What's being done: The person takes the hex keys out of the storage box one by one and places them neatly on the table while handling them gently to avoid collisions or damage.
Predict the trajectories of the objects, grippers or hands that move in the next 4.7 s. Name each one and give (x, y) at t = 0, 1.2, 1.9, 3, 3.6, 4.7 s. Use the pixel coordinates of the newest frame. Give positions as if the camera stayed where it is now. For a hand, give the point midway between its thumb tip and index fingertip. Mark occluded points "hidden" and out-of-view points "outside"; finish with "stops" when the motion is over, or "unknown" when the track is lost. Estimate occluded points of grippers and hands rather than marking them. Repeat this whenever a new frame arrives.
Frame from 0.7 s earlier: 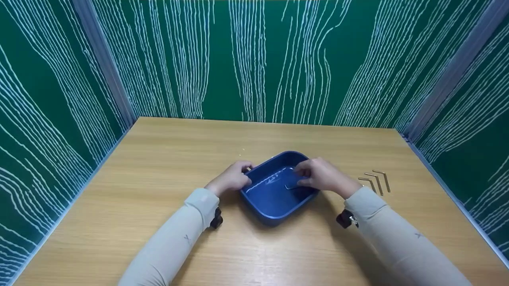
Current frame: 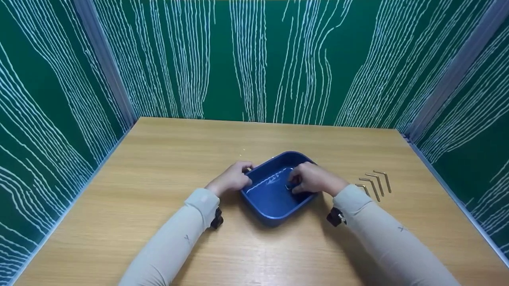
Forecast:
small metal hex key: (290, 188) (288, 185) hidden (325, 168) (340, 174) (350, 196)
right hand: (301, 186) (298, 183) (304, 176) (335, 162) (347, 168) (360, 193)

